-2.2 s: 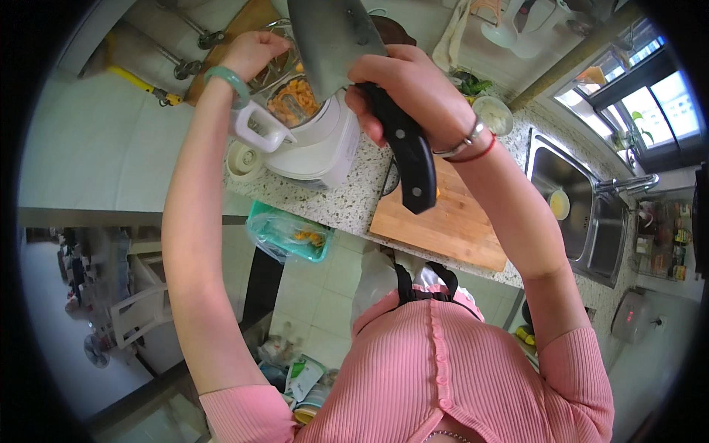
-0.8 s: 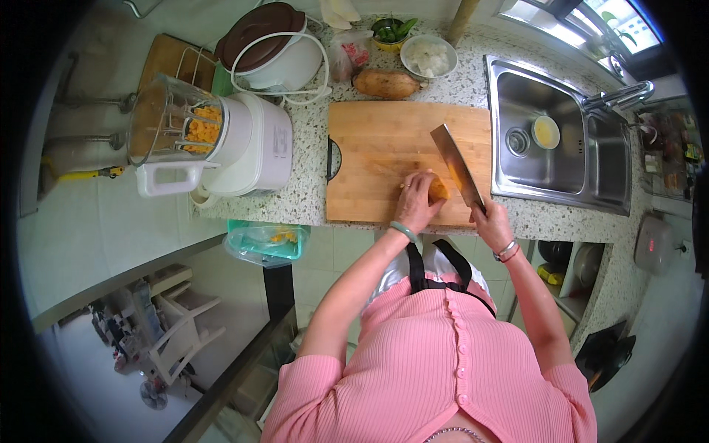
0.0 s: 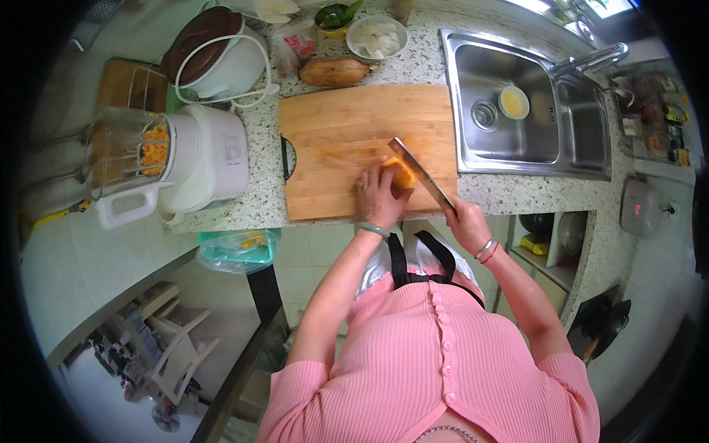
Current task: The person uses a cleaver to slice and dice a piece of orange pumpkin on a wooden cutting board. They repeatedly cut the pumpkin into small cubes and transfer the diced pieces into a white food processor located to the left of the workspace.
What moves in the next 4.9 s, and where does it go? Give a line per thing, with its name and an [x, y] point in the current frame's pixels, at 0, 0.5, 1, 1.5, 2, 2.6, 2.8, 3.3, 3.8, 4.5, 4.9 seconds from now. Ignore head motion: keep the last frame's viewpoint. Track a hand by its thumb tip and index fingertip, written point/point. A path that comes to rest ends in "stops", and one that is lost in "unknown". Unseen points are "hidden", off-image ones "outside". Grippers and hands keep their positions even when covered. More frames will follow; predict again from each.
cleaver with black handle: [424, 177] [409, 167] [380, 155] [385, 180] [378, 175] [378, 163] [395, 172] [436, 178] [429, 185] [421, 186] [423, 188]
orange pumpkin piece: [400, 174] [352, 158] [362, 168] [361, 174] [362, 176] [370, 184] [372, 186] [369, 153] [404, 177] stops
orange pumpkin chunk: hidden hidden hidden hidden hidden hidden [372, 154] [323, 139] stops
left hand: [407, 187]/[396, 168] [363, 166]/[345, 143] [372, 176]/[354, 157] [359, 170]/[346, 162] [356, 168]/[346, 166] [387, 189]/[369, 168] [377, 190]/[366, 171] [375, 164]/[371, 147] [402, 178]/[397, 176] stops
right hand: [443, 206]/[446, 207] [428, 195]/[432, 197] [405, 184]/[410, 187] [411, 208]/[413, 203] [400, 201]/[411, 206] [397, 184]/[404, 187] [417, 195]/[419, 191] [448, 208]/[450, 205] [447, 211]/[450, 211] [440, 209]/[447, 215] [439, 215]/[448, 223]

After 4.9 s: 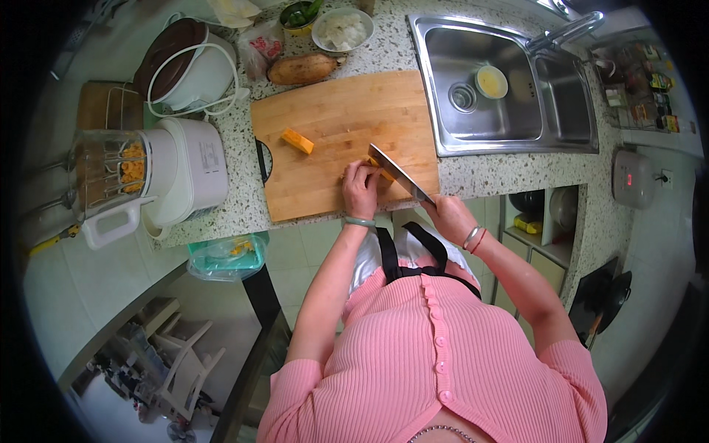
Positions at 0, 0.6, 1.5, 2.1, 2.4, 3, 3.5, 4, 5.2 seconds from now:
cleaver with black handle: [403, 176] [391, 175] [412, 184] [425, 170] [410, 169] [416, 175] [405, 166] [403, 170] [403, 174]
left hand: [378, 170]/[372, 170] [375, 169]/[369, 169] [380, 159]/[384, 152] [384, 172]/[378, 155] [380, 175]/[372, 158] [384, 169]/[375, 158] [383, 169]/[375, 159] stops
right hand: [422, 202]/[432, 209] [417, 200]/[421, 203] [440, 194]/[436, 179] [439, 203]/[438, 205] [429, 200]/[431, 201] [434, 204]/[439, 207] [424, 194]/[431, 199] [423, 197]/[428, 201] [424, 202]/[432, 208]

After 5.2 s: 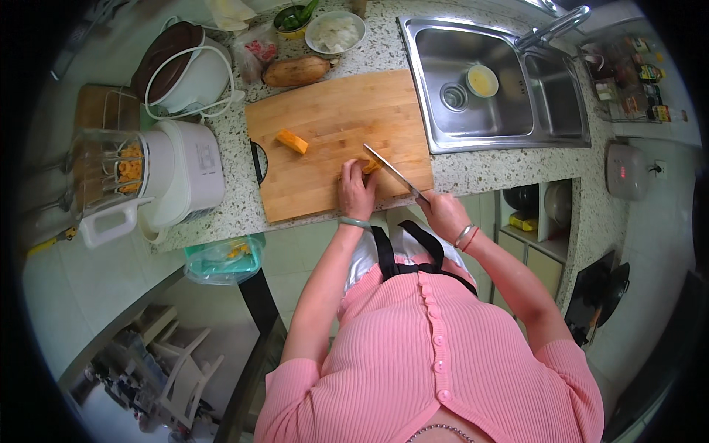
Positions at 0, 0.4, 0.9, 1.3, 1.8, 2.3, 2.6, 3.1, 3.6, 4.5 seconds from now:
cleaver with black handle: [397, 173] [392, 168] [389, 172] [392, 170] [388, 172] [389, 175] [384, 172] [388, 174] [382, 175] [410, 184]
orange pumpkin piece: [370, 167] [372, 165] [369, 168] [371, 167] [366, 169] [366, 171] [368, 169] [367, 170] [378, 162] [384, 163]
left hand: [375, 172]/[366, 162] [375, 172]/[365, 162] [374, 174]/[364, 165] [374, 173]/[364, 164] [371, 172]/[363, 168] [371, 172]/[362, 171] [370, 172]/[362, 171] [368, 172]/[361, 172] [366, 173]/[361, 173] [379, 163]/[381, 156]
right hand: [419, 200]/[427, 206] [412, 194]/[420, 200] [413, 200]/[420, 205] [413, 197]/[422, 202] [407, 196]/[416, 202] [411, 201]/[420, 204] [405, 196]/[414, 204] [409, 198]/[421, 207] [405, 196]/[412, 200] [436, 197]/[426, 173]

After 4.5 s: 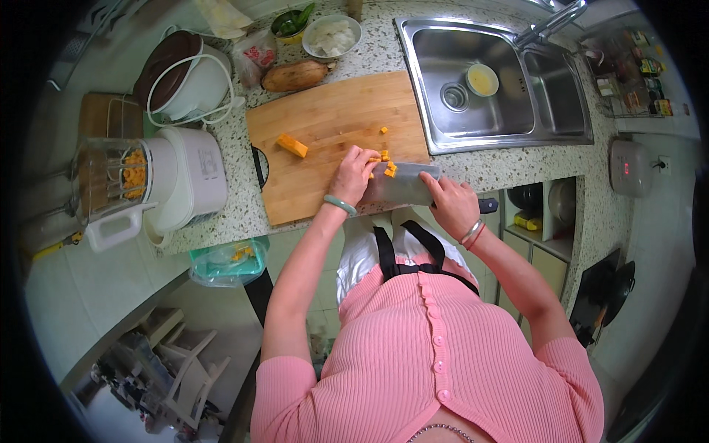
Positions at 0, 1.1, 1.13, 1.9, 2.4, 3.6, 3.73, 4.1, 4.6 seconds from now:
cleaver with black handle: [410, 185] [415, 173] [417, 170] [425, 175] [400, 176] [361, 170] [352, 167] [204, 147] [92, 193]
orange pumpkin piece: [383, 165] [366, 159] [372, 160] [372, 160] [367, 161] [337, 159] [329, 156] [156, 120] hidden
left hand: [379, 165]/[380, 158] [354, 143]/[350, 126] [356, 146]/[353, 128] [373, 161]/[357, 137] [349, 150]/[339, 132] [313, 150]/[313, 134] [307, 145]/[304, 130] [154, 107]/[144, 101] [74, 137]/[76, 124]
right hand: [435, 198]/[425, 174] [449, 197]/[447, 184] [448, 194]/[447, 186] [433, 194]/[441, 209] [406, 194]/[412, 211] [366, 196]/[376, 213] [358, 194]/[368, 212] [220, 191]/[234, 201] [96, 204]/[106, 202]

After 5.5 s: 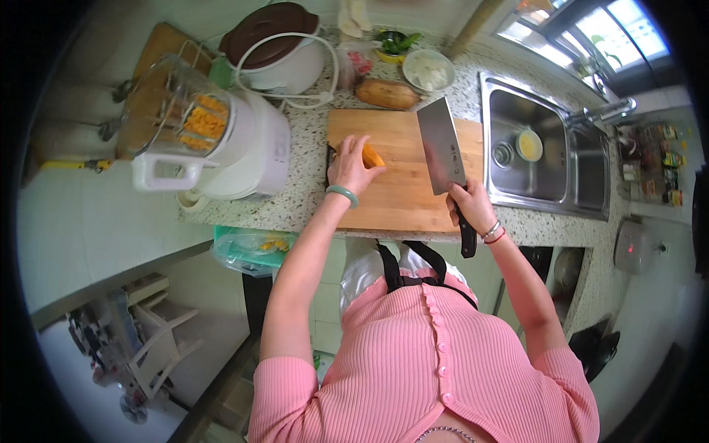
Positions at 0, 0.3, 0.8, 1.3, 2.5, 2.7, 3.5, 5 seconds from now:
cleaver with black handle: [445, 157] [462, 186] [447, 204] [442, 207] [430, 194] [437, 204] [458, 208] [456, 206]
orange pumpkin chunk: [371, 156] [396, 174] [421, 193] [419, 195] [427, 187] [431, 183] [443, 197] [440, 200]
orange pumpkin slice: hidden hidden hidden hidden hidden [404, 178] [385, 167] [385, 167]
left hand: [377, 164]/[364, 138] [401, 182]/[394, 156] [420, 195]/[419, 191] [421, 195]/[417, 195] [435, 208]/[429, 200] [414, 192]/[410, 184] [438, 202]/[433, 195] [437, 198]/[432, 198]
right hand: [448, 185]/[449, 195] [468, 213]/[467, 221] [461, 232]/[464, 235] [458, 235]/[462, 240] [448, 223]/[452, 225] [463, 228]/[462, 225] [474, 232]/[477, 236] [471, 231]/[477, 241]

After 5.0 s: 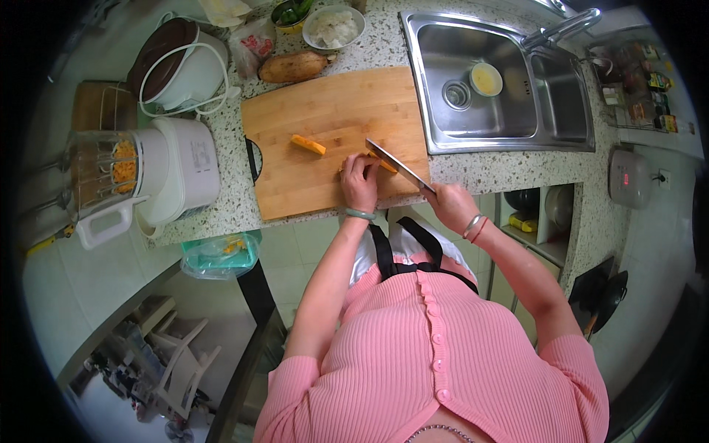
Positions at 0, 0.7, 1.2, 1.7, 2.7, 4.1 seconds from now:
cleaver with black handle: [400, 166] [398, 158] [405, 180] [412, 183] [427, 170] [410, 169]
orange pumpkin chunk: [382, 163] [380, 162] [387, 160] [397, 163] [376, 159] [373, 162]
left hand: [377, 162]/[371, 162] [376, 161]/[370, 163] [372, 155]/[371, 145] [392, 161]/[391, 155] [377, 169]/[373, 155] [378, 166]/[369, 156]
right hand: [423, 190]/[434, 199] [414, 182]/[429, 190] [435, 188]/[432, 172] [440, 193]/[436, 177] [440, 201]/[441, 204] [432, 195]/[437, 196]

